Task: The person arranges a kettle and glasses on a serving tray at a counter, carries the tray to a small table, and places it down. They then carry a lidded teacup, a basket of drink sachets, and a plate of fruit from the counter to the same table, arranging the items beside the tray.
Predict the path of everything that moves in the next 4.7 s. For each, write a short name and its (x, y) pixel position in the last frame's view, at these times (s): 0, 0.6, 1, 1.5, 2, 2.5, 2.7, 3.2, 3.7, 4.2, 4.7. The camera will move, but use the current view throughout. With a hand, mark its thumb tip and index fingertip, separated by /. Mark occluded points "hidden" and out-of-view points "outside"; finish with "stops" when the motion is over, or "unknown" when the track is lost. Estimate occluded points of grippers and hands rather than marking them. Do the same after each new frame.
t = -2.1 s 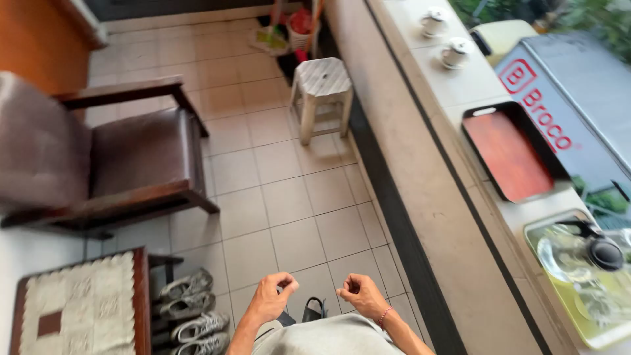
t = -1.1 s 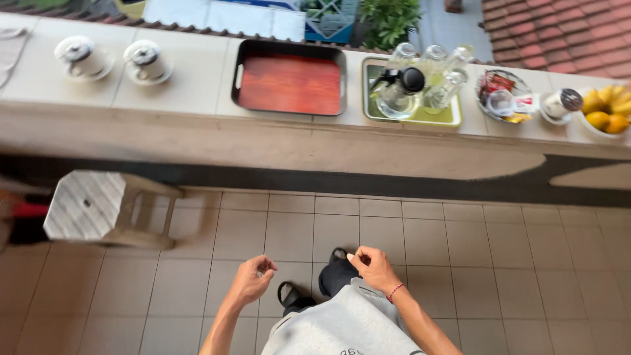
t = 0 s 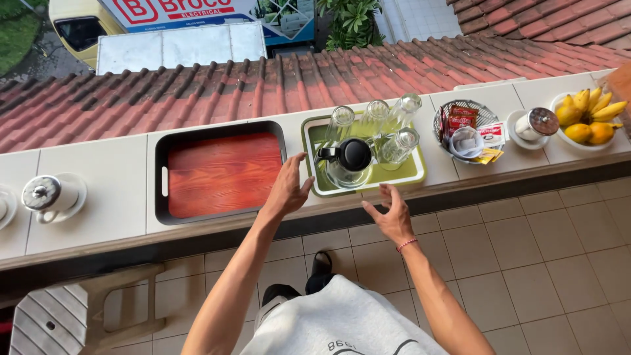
glass kettle with black lid: (350, 163) (350, 160) (349, 159) (326, 158) (232, 159) (184, 161) (180, 161) (182, 158) (163, 153) stops
left hand: (313, 178)/(304, 153) (325, 159)/(324, 152) (325, 162)/(323, 153) (303, 163)/(301, 156) (222, 173)/(221, 163) (179, 179)/(178, 167) (178, 180)/(177, 168) (182, 181)/(176, 165) (268, 176)/(263, 167) (355, 149)/(334, 117) (346, 145)/(331, 121)
right hand: (365, 203)/(381, 188) (339, 182)/(366, 148) (341, 184)/(369, 147) (324, 187)/(350, 146) (247, 190)/(261, 143) (209, 190)/(216, 143) (207, 191)/(214, 144) (213, 196)/(233, 141) (316, 186)/(331, 166) (370, 208)/(381, 195) (357, 191)/(368, 177)

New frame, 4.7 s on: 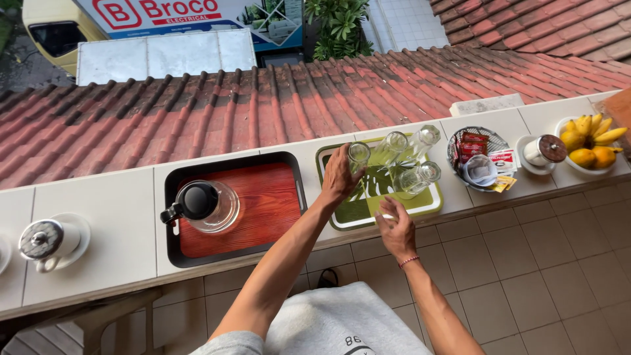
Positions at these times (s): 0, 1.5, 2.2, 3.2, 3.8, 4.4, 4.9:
clear drinking glass: (356, 158) (266, 174) (245, 182) stops
clear drinking glass: (390, 148) (390, 148) (390, 148) (372, 150) (331, 169) (264, 211) (264, 215)
left hand: (365, 168)/(349, 143) (278, 181)/(261, 161) (310, 175)/(292, 148) (377, 162)/(362, 139) (343, 179)/(325, 153) (277, 221)/(252, 196) (274, 225)/(254, 203)
right hand: (376, 213)/(386, 198) (270, 185)/(270, 163) (296, 201)/(305, 167) (374, 250)/(387, 232) (340, 216)/(350, 196) (260, 227)/(267, 198) (260, 228)/(267, 202)

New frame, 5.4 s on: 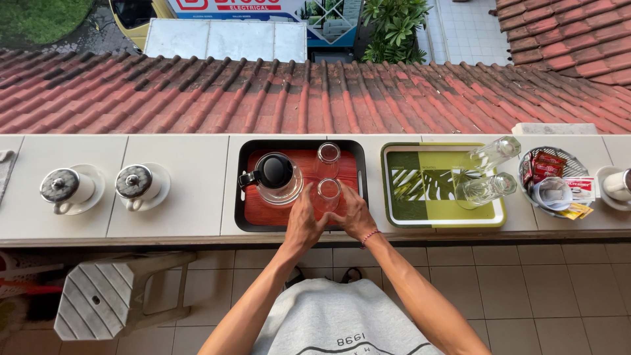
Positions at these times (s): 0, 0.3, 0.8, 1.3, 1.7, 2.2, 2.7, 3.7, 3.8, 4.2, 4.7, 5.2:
glass kettle with black lid: (278, 177) (278, 177) (278, 177) (282, 176) (282, 178) (287, 176) (314, 183) outside outside outside outside outside
clear drinking glass: (328, 159) (328, 159) (328, 159) (332, 157) (333, 158) (342, 158) (379, 171) outside outside outside outside outside
clear drinking glass: (328, 193) (331, 192) (331, 192) (337, 192) (338, 194) (347, 197) (375, 215) outside outside outside outside outside
red wood-grain tray with black rim: (302, 185) (302, 185) (302, 185) (306, 184) (308, 185) (312, 185) (339, 195) outside outside outside outside outside
left hand: (328, 214)/(310, 183) (245, 224)/(247, 231) (247, 179)/(246, 186) (249, 177)/(247, 189) (251, 180)/(250, 192) (256, 176)/(252, 192) (274, 175)/(269, 191) (416, 277)/(401, 276) (440, 299)/(425, 297) outside outside outside
right hand: (330, 212)/(337, 179) (373, 191)/(374, 185) (367, 175)/(373, 178) (370, 174)/(374, 180) (372, 176)/(376, 184) (384, 181)/(388, 188) (415, 200)/(419, 211) outside outside outside outside outside

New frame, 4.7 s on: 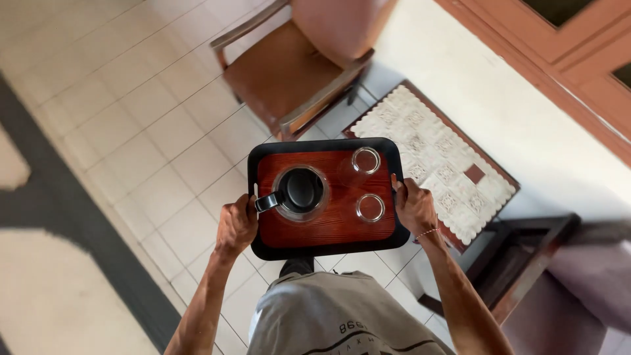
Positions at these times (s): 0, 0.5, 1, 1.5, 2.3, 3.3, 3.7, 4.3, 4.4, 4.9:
glass kettle with black lid: (301, 192) (391, 113) (465, 105) (489, 105) (516, 92) (518, 79) stops
clear drinking glass: (363, 163) (450, 116) (513, 119) (528, 121) (553, 108) (551, 95) stops
clear drinking glass: (368, 208) (431, 153) (489, 144) (506, 139) (532, 123) (533, 109) stops
red wood-grain tray with black rim: (327, 198) (404, 135) (469, 128) (488, 128) (514, 113) (503, 110) (482, 140) stops
left hand: (254, 197)/(250, 208) (353, 107)/(346, 114) (426, 100)/(418, 103) (452, 100)/(444, 104) (481, 87)/(472, 91) (470, 84)/(461, 89) (469, 78)/(462, 82) (366, 157)/(362, 155) (360, 168)/(356, 165) (373, 204)/(371, 203)
right hand: (400, 184)/(403, 193) (466, 163)/(464, 170) (515, 162)/(512, 167) (523, 160)/(520, 166) (546, 146)/(541, 151) (533, 141)/(529, 146) (545, 137)/(543, 142) (454, 198)/(451, 201) (446, 210)/(442, 213) (479, 323)/(473, 323)

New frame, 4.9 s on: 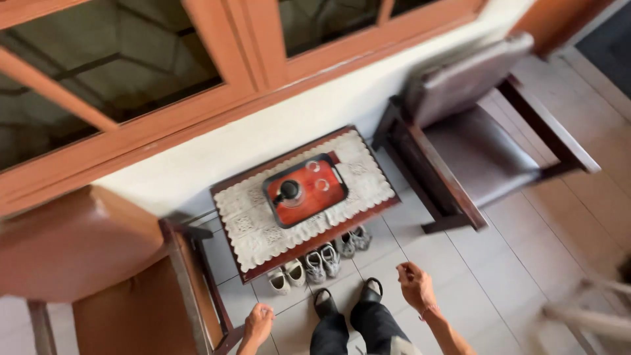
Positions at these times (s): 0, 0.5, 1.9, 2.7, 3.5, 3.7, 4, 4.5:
left hand: (272, 307)/(270, 308) (375, 286)/(370, 286) outside outside outside outside outside outside
right hand: (399, 266)/(397, 267) (537, 339)/(528, 339) outside outside outside outside outside outside

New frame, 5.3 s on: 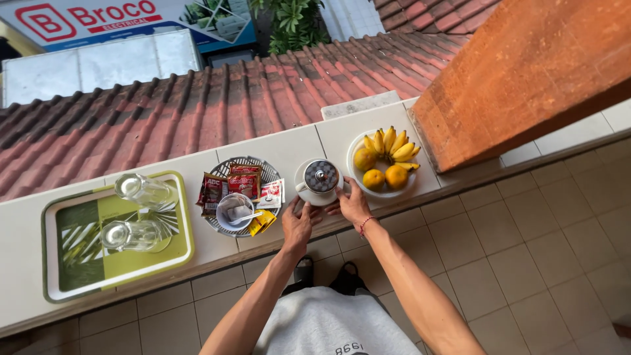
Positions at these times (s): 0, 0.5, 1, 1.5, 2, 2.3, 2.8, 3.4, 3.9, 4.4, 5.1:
white lidded teacup with saucer: (319, 180) (318, 187) (318, 190) (327, 182) (367, 209) (415, 248) outside outside outside outside outside
left hand: (307, 202)/(300, 194) (304, 206)/(300, 198) (304, 207)/(303, 200) (310, 203)/(307, 192) (337, 224)/(338, 215) (372, 249)/(374, 238) (474, 334)/(476, 325) outside outside outside outside
right hand: (336, 186)/(338, 177) (331, 193)/(332, 183) (333, 197)/(334, 183) (343, 192)/(343, 178) (375, 226)/(378, 211) (407, 265)/(415, 251) outside outside outside outside outside

